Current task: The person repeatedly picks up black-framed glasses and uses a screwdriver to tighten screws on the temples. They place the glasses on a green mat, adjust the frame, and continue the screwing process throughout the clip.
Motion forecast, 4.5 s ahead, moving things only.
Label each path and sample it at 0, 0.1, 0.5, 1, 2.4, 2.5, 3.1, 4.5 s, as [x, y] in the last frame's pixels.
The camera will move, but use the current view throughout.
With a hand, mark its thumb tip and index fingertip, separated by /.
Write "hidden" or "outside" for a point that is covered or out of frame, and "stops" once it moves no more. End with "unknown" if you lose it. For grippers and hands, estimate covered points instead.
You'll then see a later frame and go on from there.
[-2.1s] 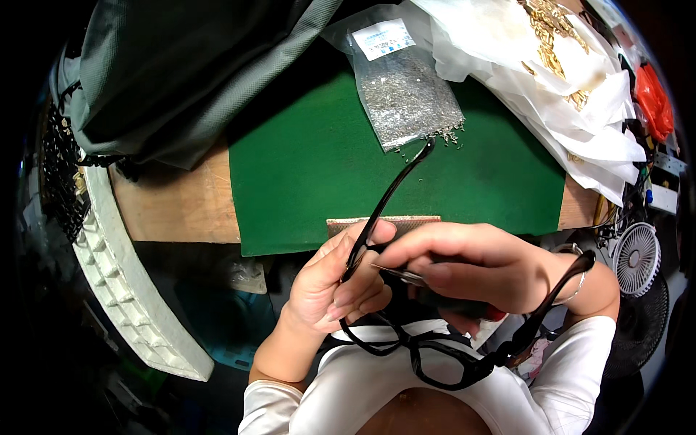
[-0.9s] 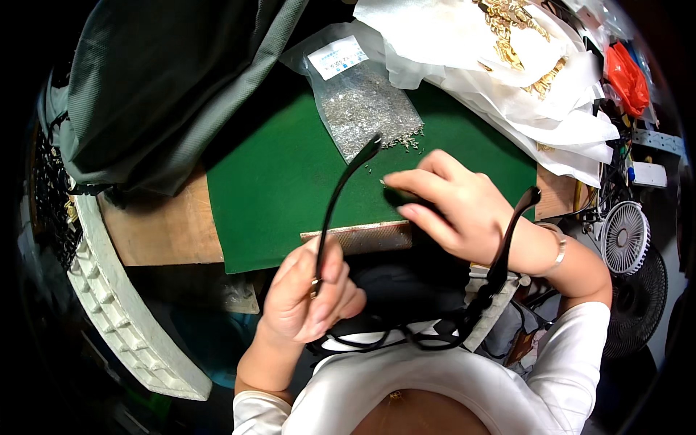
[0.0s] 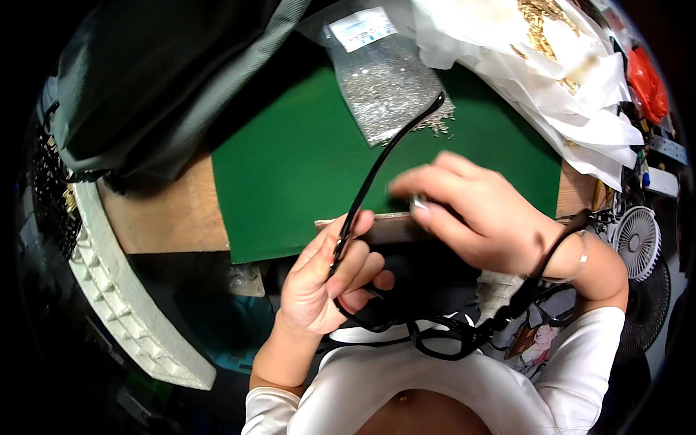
black-framed glasses: [409, 322] [409, 324] [420, 325] [420, 321] [290, 234] [294, 237] [350, 244] [339, 277]
green and red screwdriver: [433, 211] [435, 280] [438, 290] [437, 296] hidden hidden [519, 234] hidden
gold temple ornament: hidden hidden hidden hidden hidden hidden [422, 270] [260, 336]
left hand: [320, 238]/[367, 207] [328, 233]/[373, 208] [327, 241]/[377, 212] [344, 224]/[387, 204] [353, 352]/[300, 263] [362, 350]/[308, 264] [410, 278]/[414, 243] [213, 322]/[244, 300]
right hand: [427, 210]/[404, 187] [419, 254]/[388, 245] [405, 272]/[383, 272] [404, 264]/[388, 257] outside outside [446, 268]/[457, 248] [472, 192]/[461, 157]

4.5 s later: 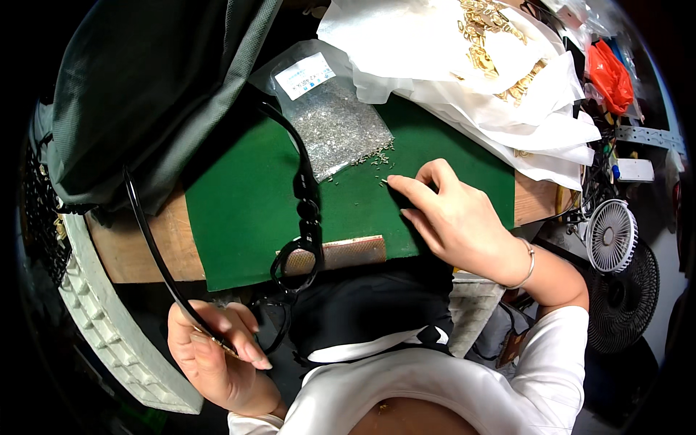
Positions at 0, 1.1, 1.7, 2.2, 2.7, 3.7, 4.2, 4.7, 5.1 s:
black-framed glasses: [287, 298] [377, 363] [379, 358] [369, 362] [367, 336] [365, 337] [370, 348] [377, 346] [376, 338]
green and red screwdriver: hidden [375, 314] [388, 313] [396, 230] [364, 217] [364, 216] [360, 307] [376, 314] [373, 304]
gold temple ornament: [226, 347] [302, 296] [315, 293] [285, 316] [276, 308] [288, 288] [302, 285] [308, 281] [312, 279]
left hand: [187, 334]/[214, 319] [282, 266]/[314, 243] [297, 266]/[330, 240] [252, 274]/[301, 268] [259, 295]/[283, 254] [268, 261]/[304, 231] [278, 262]/[316, 235] [285, 266]/[323, 238] [292, 259]/[325, 233]
right hand: [417, 214]/[402, 182] [348, 300]/[318, 306] [353, 290]/[337, 287] [388, 238]/[371, 211] [371, 213]/[358, 189] [373, 213]/[357, 185] [331, 291]/[311, 296] [337, 286]/[331, 287] [338, 285]/[332, 280]

